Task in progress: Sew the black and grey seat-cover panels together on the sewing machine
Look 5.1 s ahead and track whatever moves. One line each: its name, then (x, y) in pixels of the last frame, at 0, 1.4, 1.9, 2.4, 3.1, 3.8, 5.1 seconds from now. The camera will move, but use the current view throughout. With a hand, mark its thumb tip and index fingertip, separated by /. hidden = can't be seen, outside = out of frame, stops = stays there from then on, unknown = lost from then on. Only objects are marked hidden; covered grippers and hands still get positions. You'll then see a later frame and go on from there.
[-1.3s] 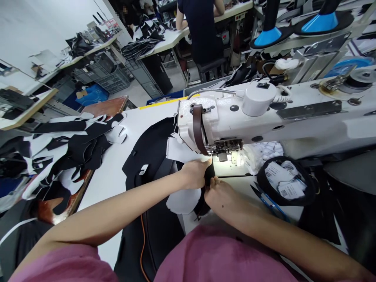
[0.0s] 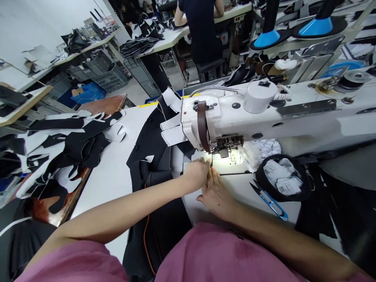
black seat-cover panel with orange piping: (154, 176) (140, 176) (137, 177) (132, 181) (124, 187) (153, 180) (166, 173)
left hand: (204, 172)/(208, 166) (171, 172)/(182, 170) (124, 203)/(141, 192) unknown
right hand: (198, 199)/(203, 174) (199, 184)/(203, 166) (177, 174)/(172, 156) (168, 174)/(168, 174) (141, 245)/(136, 223) (199, 177)/(193, 177) (213, 172)/(207, 172)

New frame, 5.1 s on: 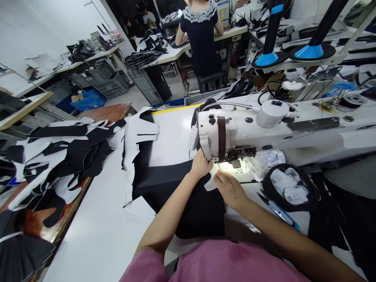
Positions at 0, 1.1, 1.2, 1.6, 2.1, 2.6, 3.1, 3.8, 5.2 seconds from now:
black seat-cover panel with orange piping: (173, 182) (169, 172) (170, 171) (169, 168) (168, 165) (169, 164) (167, 162) (170, 164) (170, 161)
left hand: (210, 158)/(213, 153) (212, 173)/(214, 173) (212, 171)/(213, 172) (209, 164)/(214, 166) (210, 166)/(213, 168) (214, 168)/(213, 171) (209, 163)/(212, 165) (214, 166)/(216, 169) (134, 131)/(124, 126)
right hand: (221, 180)/(213, 180) (211, 191)/(206, 184) (211, 189)/(206, 181) (213, 183)/(207, 175) (209, 194)/(201, 187) (206, 193)/(200, 186) (203, 193)/(198, 180) (199, 201)/(199, 188) (206, 190)/(200, 178)

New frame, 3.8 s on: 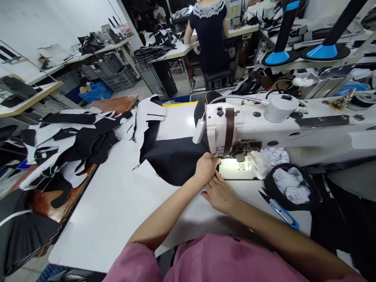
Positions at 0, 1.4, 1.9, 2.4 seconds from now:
black seat-cover panel with orange piping: (173, 157) (173, 153) (127, 158) (125, 174)
left hand: (217, 162)/(218, 165) (140, 122)/(131, 118) unknown
right hand: (200, 194)/(200, 182) (208, 184)/(203, 171) (155, 157)/(159, 141) (183, 179)/(177, 165)

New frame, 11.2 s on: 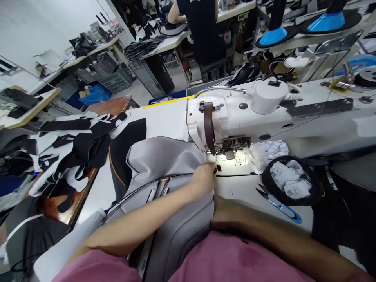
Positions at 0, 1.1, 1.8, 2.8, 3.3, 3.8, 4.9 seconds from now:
black seat-cover panel with orange piping: (126, 153) (130, 151) (124, 155) (118, 159) (120, 161) (105, 195) (107, 189)
grey stitched seat-cover panel: (167, 200) (172, 193) (170, 196) (169, 204) (162, 215) (171, 217) (170, 197)
left hand: (209, 175)/(217, 171) (215, 171)/(212, 169) (212, 172)/(213, 170) (209, 175)/(214, 165) (210, 173)/(210, 168) (212, 174)/(213, 165) (213, 161)/(211, 158)

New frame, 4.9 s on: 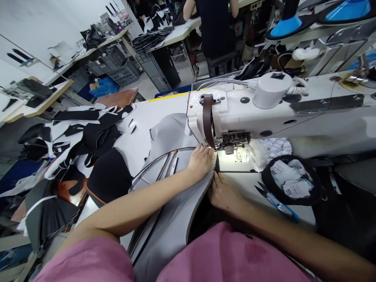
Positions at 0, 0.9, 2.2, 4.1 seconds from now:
black seat-cover panel with orange piping: (112, 176) (111, 183) (100, 214) (126, 214)
grey stitched seat-cover panel: (170, 188) (169, 183) (164, 178) (178, 157)
left hand: (213, 156)/(211, 153) (207, 185)/(216, 168) (191, 207)/(210, 181) (207, 181)/(216, 166)
right hand: (209, 191)/(208, 183) (207, 211)/(202, 210) (189, 277)/(193, 274) (210, 198)/(207, 203)

